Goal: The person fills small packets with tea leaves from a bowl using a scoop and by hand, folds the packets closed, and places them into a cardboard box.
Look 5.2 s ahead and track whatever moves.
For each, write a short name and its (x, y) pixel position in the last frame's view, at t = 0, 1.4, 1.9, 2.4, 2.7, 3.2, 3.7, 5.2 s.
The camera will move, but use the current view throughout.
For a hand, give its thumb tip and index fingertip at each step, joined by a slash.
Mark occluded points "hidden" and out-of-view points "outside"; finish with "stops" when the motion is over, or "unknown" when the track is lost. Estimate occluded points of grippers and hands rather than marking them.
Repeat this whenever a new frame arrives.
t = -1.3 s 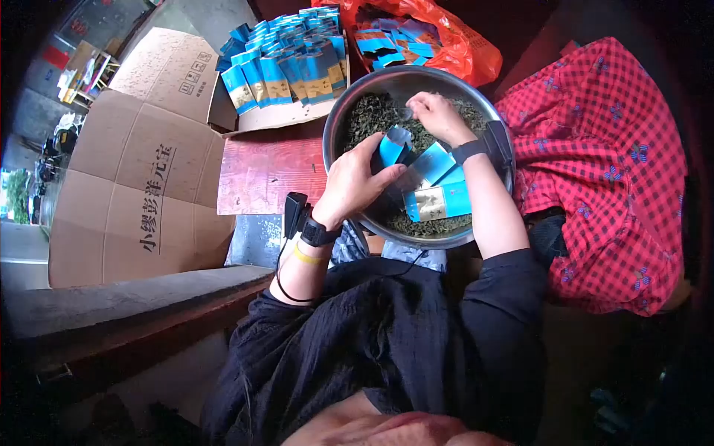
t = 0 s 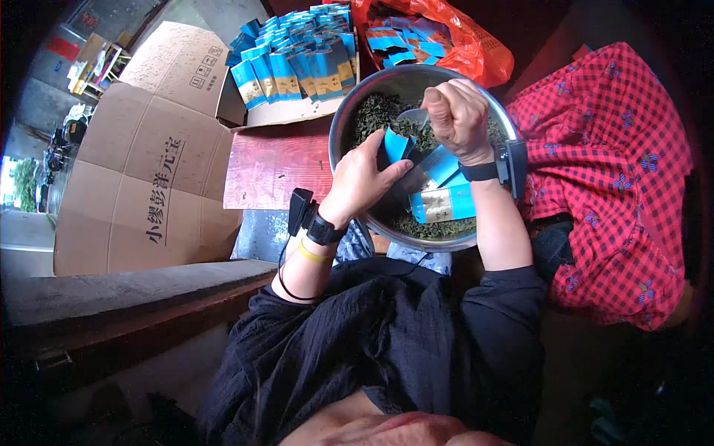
right hand: (426, 90)/(437, 106) (427, 79)/(425, 97) (427, 79)/(430, 98) (439, 82)/(446, 97) (427, 88)/(436, 92) (419, 86)/(417, 98) (440, 72)/(435, 93) (420, 84)/(424, 99)

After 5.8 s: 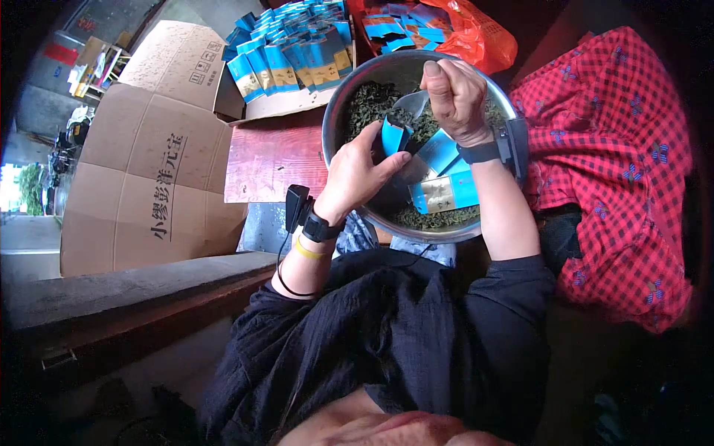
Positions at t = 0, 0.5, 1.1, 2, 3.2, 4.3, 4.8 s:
blue and gold tea packet: (394, 138) (393, 138) (358, 136) (345, 138) (326, 134) (254, 74) (232, 83)
clear plastic scoop: (412, 106) (423, 102) (377, 93) stops
left hand: (405, 156)/(382, 125) (405, 158)/(381, 127) (398, 152)/(368, 112) (379, 137)/(376, 129) (354, 115)/(363, 121) (251, 71)/(255, 69) (419, 173)/(414, 156)
right hand: (426, 65)/(436, 82) (430, 64)/(440, 74) (391, 125)/(392, 116) (404, 114)/(404, 108) (409, 74)/(393, 65) (391, 90)/(383, 88) (427, 133)/(432, 124)

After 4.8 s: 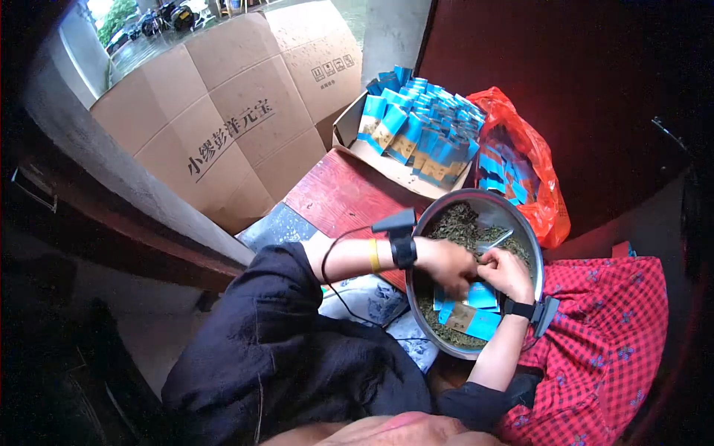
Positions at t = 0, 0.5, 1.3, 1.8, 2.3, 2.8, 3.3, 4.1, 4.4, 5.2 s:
blue and gold tea packet: (473, 294) (472, 282) (472, 246) (467, 253) (467, 251) (466, 249) (473, 249) stops
left hand: (463, 295)/(464, 280) (459, 282)/(456, 273) (466, 230)/(469, 234) (466, 236)/(472, 237) (465, 233)/(470, 237) (463, 232)/(468, 235) (476, 264)/(475, 229) (470, 267)/(477, 235) (469, 265)/(475, 232) (470, 259)/(472, 229)
right hand: (481, 269)/(486, 264) (478, 241)/(477, 239) (497, 231)/(481, 236) (489, 245)/(481, 242) (488, 244)/(482, 242) (487, 247)/(482, 244) (483, 239)/(474, 241) (479, 244)/(474, 248) (481, 240)/(473, 246) (497, 256)/(499, 252)

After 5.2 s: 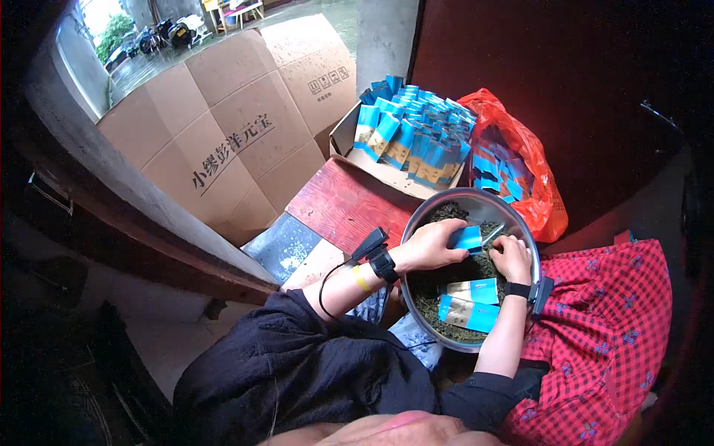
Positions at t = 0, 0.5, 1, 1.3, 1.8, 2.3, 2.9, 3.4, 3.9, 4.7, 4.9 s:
clear plastic scoop: (490, 236) (490, 236) (490, 228) (488, 224) hidden hidden (512, 234) (509, 235) (503, 236) (485, 235) (485, 235)
left hand: (465, 254)/(466, 226) (464, 246)/(461, 220) (465, 250)/(462, 222) (464, 250)/(461, 223) (464, 249)/(462, 222) (461, 247)/(459, 219) (464, 248)/(461, 221) (464, 248)/(459, 219) stops
right hand: (494, 252)/(497, 248) (493, 240)/(495, 240) (482, 237)/(487, 230) (490, 230)/(502, 205) (487, 227)/(487, 230) (479, 222)/(474, 234) (513, 212)/(501, 219) (508, 214)/(498, 221) (484, 223)/(486, 223) (481, 224)/(479, 226) (482, 221)/(477, 226)

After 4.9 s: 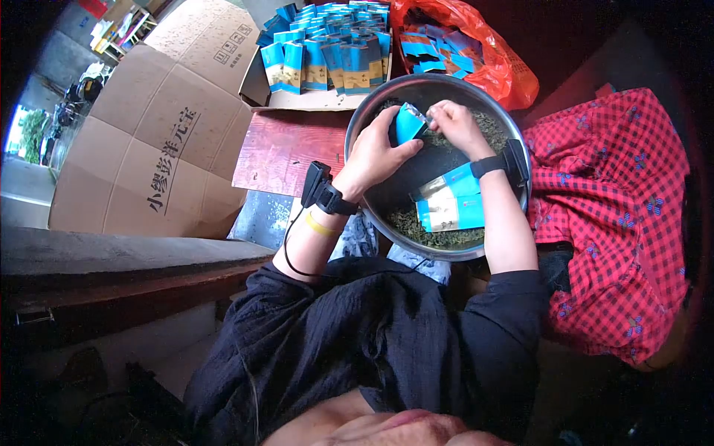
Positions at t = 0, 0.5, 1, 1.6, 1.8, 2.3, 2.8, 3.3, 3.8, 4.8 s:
clear plastic scoop: (431, 120) (453, 105) (422, 109) (429, 123) (428, 124) (441, 104) (424, 111) (436, 123) (431, 118) (424, 113)
right hand: (434, 106)/(432, 113) (465, 81)/(454, 93) (436, 100)/(437, 101) (434, 109)/(435, 113) (431, 110)/(430, 119) (462, 84)/(452, 93) (443, 100)/(442, 98) (445, 106)/(450, 108) (432, 103)/(431, 114) (441, 102)/(443, 101)

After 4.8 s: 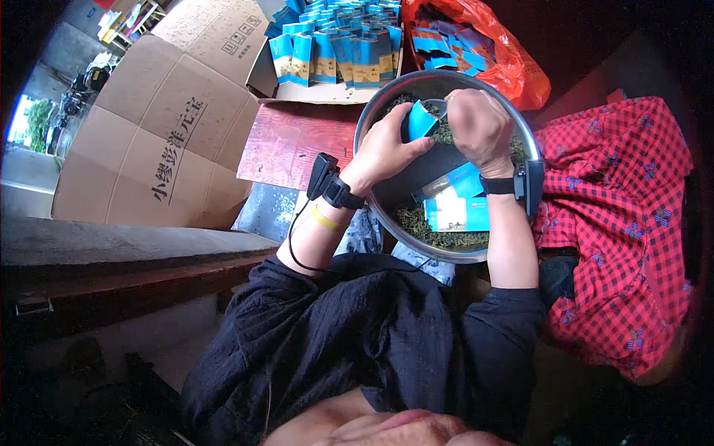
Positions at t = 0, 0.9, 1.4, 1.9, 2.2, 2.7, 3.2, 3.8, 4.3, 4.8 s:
blue and gold tea packet: (419, 123) (420, 122) (425, 123) (422, 130) (419, 138) (420, 136) stops
clear plastic scoop: (435, 109) (444, 130) hidden hidden hidden hidden hidden (451, 110) stops
left hand: (429, 145)/(410, 106) (431, 143)/(412, 106) (431, 142)/(415, 104) (417, 121)/(417, 119) stops
right hand: (453, 99)/(455, 99) (452, 107)/(458, 107) (434, 128)/(432, 119) (439, 120)/(435, 110) (434, 132)/(430, 125) (429, 131)/(429, 127) (429, 139)/(426, 133) (458, 97)/(449, 91) (458, 99)/(457, 94) (457, 100)/(456, 95)

